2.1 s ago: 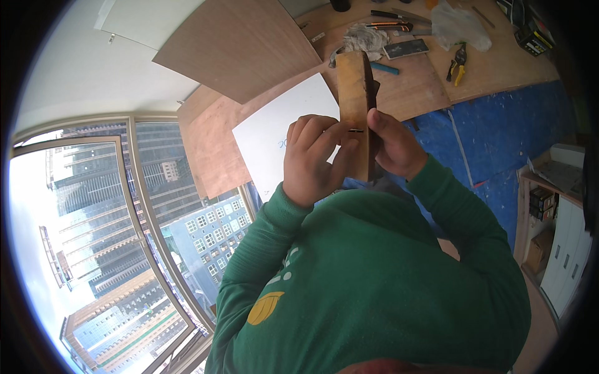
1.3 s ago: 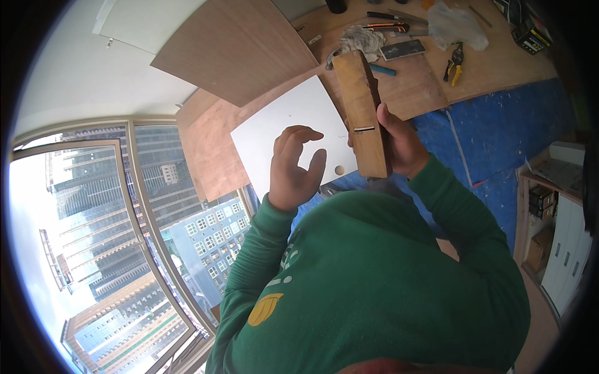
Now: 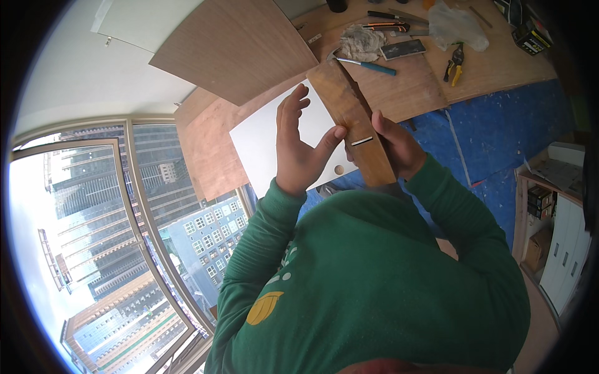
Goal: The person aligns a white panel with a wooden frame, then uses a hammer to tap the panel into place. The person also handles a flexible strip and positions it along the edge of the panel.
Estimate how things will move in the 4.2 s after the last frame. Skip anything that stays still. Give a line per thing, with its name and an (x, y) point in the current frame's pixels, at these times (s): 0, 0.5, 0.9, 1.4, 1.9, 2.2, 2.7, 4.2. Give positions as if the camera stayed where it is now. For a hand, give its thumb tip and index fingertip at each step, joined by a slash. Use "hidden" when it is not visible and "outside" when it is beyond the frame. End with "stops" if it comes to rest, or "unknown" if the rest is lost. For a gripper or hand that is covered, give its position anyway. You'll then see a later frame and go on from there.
wooden hand plane: (353, 123) (389, 130) (408, 88) (419, 88) (426, 80) (423, 68) (429, 74) (429, 74)
left hand: (346, 133)/(302, 88) (285, 192)/(279, 186) (295, 255)/(291, 256) (305, 252)/(300, 253) (310, 247)/(305, 248) (308, 247)/(302, 248) (311, 243)/(306, 245) (297, 246)/(302, 248)
right hand: (381, 108)/(341, 128) (392, 146)/(402, 138) (414, 103)/(424, 93) (423, 68)/(416, 76) (424, 62)/(423, 70) (422, 77)/(433, 78) (427, 76)/(437, 70) (395, 142)/(402, 145)

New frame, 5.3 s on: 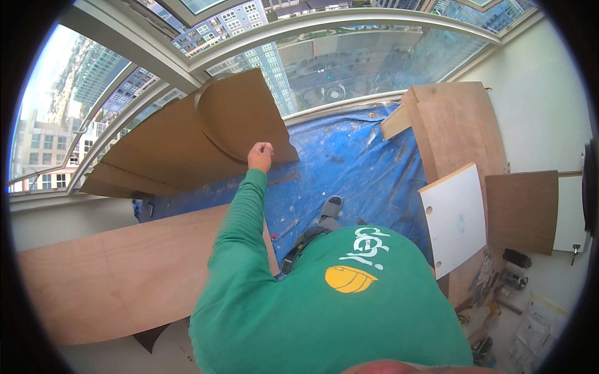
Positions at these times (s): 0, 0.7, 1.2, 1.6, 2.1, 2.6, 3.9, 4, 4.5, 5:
long brown flexible edging strip: (213, 141) (223, 151) (227, 168) (355, 112) (434, 214) (438, 318) (446, 355) (446, 356) (455, 340) (452, 344)
left hand: (268, 146)/(268, 147) (189, 95)/(179, 95) (210, 89)/(201, 88) (299, 163)/(293, 123) (441, 263)/(452, 240) (458, 174)/(457, 172) (396, 177)/(390, 188) (396, 179)/(390, 190) (406, 188)/(404, 193) (408, 181)/(401, 180)
right hand: (416, 264)/(416, 268) (409, 272)/(408, 276) (405, 271)/(404, 276) (410, 229)/(406, 226) (442, 267)/(423, 231) (488, 345)/(495, 328) outside outside outside outside

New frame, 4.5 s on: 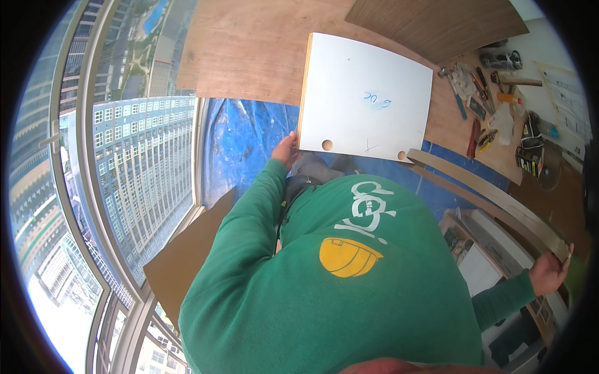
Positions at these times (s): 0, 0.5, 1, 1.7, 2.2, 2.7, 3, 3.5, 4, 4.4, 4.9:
white panel with two holes: (369, 98) (369, 98) (369, 98) (363, 100) (363, 98) (397, 113) (442, 133) (392, 110) (355, 96) (358, 99) (363, 101)
long brown flexible edging strip: (491, 194) (491, 202) (479, 218) (469, 250) (472, 247) (471, 244) (480, 243) (479, 251) (483, 256) (489, 258) (487, 251)
left hand: (293, 134)/(298, 136) (286, 128)/(283, 132) (372, 115)/(379, 95) (299, 111)/(294, 117) (310, 105)/(307, 110) (352, 117)/(347, 111) (422, 130)/(414, 123) (343, 112)/(337, 108) (305, 107)/(289, 110) (296, 115)/(273, 110) (353, 141)/(353, 142)
right hand: (566, 262)/(570, 244) (560, 273)/(564, 255) (545, 299)/(549, 283) (533, 313)/(539, 303) (527, 295)/(534, 285) (516, 281)/(522, 271) (515, 268)/(520, 259) (510, 262)/(515, 252) (517, 264)/(521, 254) (522, 270)/(527, 258) (531, 261)/(534, 249)

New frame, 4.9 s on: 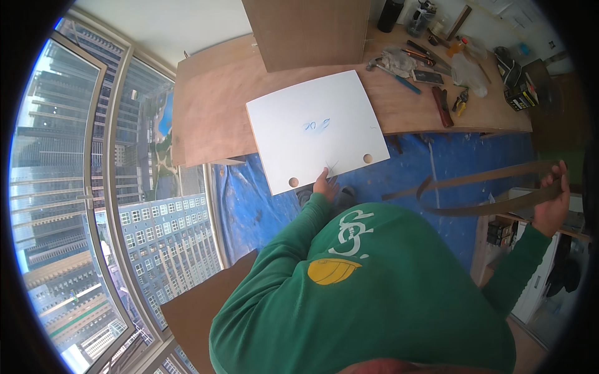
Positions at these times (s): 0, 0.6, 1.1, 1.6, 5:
white panel with two holes: (316, 129) (279, 128) (266, 132) (262, 141) (232, 132)
long brown flexible edging strip: (505, 206) (512, 207) (508, 206) (510, 202) (388, 107)
left hand: (322, 167)/(329, 169) (258, 165)/(261, 167) (283, 171)/(285, 168) (275, 189)/(277, 189) (210, 181)/(204, 185)

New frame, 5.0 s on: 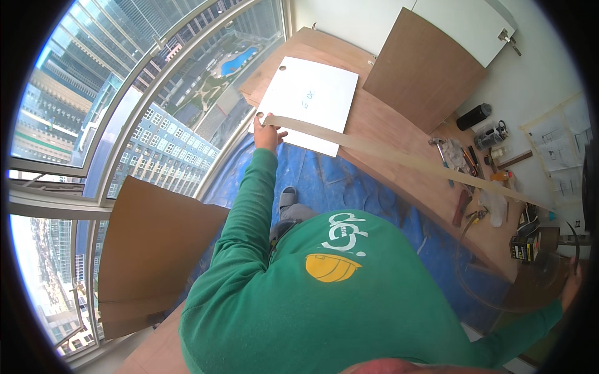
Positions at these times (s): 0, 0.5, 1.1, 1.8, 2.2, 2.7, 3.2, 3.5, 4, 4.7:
long brown flexible edging strip: (431, 168) (423, 164) (417, 213) (403, 212) (419, 231) (402, 205) (377, 133) (382, 136) (397, 177) (342, 161)
left hand: (271, 116)/(258, 117) (250, 115)/(230, 115) (261, 113)/(242, 85) (222, 155)/(231, 149) (246, 149)/(254, 153) (256, 151)/(265, 155) (248, 167)/(258, 168) (246, 175)/(254, 175) (248, 161)/(257, 160) (258, 145)/(266, 147)

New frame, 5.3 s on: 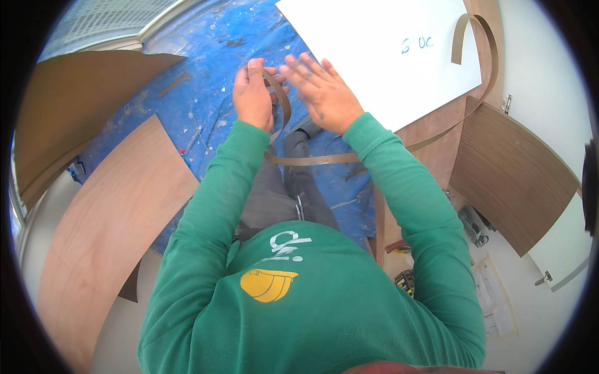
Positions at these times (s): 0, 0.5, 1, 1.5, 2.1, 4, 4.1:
long brown flexible edging strip: (348, 158) (357, 154) (347, 139) (327, 136) (313, 115) (334, 128) (334, 128)
left hand: (253, 60)/(264, 62) (286, 35)/(290, 41) (286, 23)/(281, 21) (286, 22)/(287, 20) (254, 12)/(269, 5) (280, 27)/(274, 18) (277, 27)/(273, 18)
right hand: (309, 83)/(304, 52) (384, 5)/outside (381, 4)/outside unknown

